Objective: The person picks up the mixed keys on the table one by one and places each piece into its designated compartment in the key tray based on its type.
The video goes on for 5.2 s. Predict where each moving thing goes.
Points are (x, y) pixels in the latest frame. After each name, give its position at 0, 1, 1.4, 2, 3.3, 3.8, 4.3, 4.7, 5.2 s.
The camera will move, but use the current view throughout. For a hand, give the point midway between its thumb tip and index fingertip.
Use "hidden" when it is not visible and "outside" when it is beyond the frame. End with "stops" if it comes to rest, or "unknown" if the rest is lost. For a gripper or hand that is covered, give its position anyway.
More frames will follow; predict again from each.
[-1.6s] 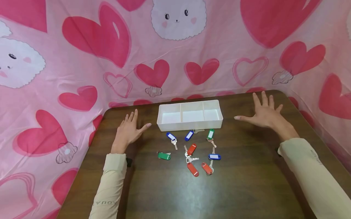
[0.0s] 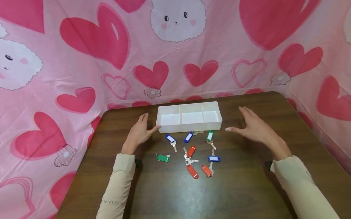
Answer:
left hand: (153, 120) (160, 118) (161, 118) stops
right hand: (235, 119) (230, 126) (224, 129) (215, 134) (206, 145) stops

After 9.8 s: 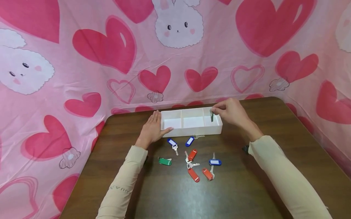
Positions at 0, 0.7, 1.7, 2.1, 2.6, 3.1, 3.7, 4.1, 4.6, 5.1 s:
key with green tag: (212, 116) (210, 112) (208, 110) (207, 111) (207, 111) (208, 112) (210, 118) stops
right hand: (213, 110) (210, 105) (209, 104) (207, 104) (207, 105) (209, 106) (209, 107) (210, 108) (209, 110) (210, 112)

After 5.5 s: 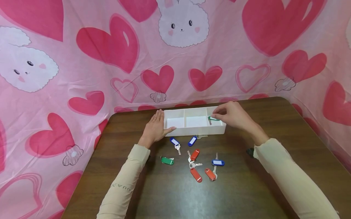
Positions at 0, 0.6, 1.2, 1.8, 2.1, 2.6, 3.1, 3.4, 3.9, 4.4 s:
right hand: (214, 116) (214, 125) (214, 139) (216, 149) (216, 156) (215, 162) (217, 167) stops

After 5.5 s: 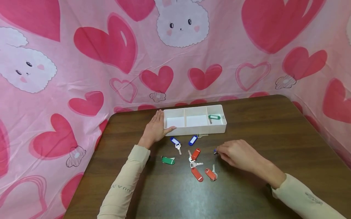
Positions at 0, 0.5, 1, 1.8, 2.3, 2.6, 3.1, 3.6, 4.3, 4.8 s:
key with blue tag: (216, 151) (216, 148) (214, 142) (208, 129) (205, 121) (204, 120) (202, 116) (199, 116) (196, 111) (194, 108)
right hand: (220, 157) (219, 151) (217, 144) (211, 128) (208, 119) (206, 117) (204, 114) (201, 113) (198, 109) (196, 106)

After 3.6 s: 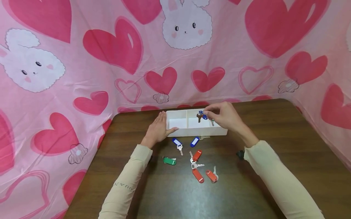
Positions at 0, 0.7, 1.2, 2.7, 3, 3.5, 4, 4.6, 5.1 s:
key with blue tag: (202, 116) (199, 111) (197, 109) (194, 121) stops
right hand: (204, 113) (201, 109) (199, 106) (196, 109) (194, 108) (198, 111) (204, 119) (209, 130) (214, 148)

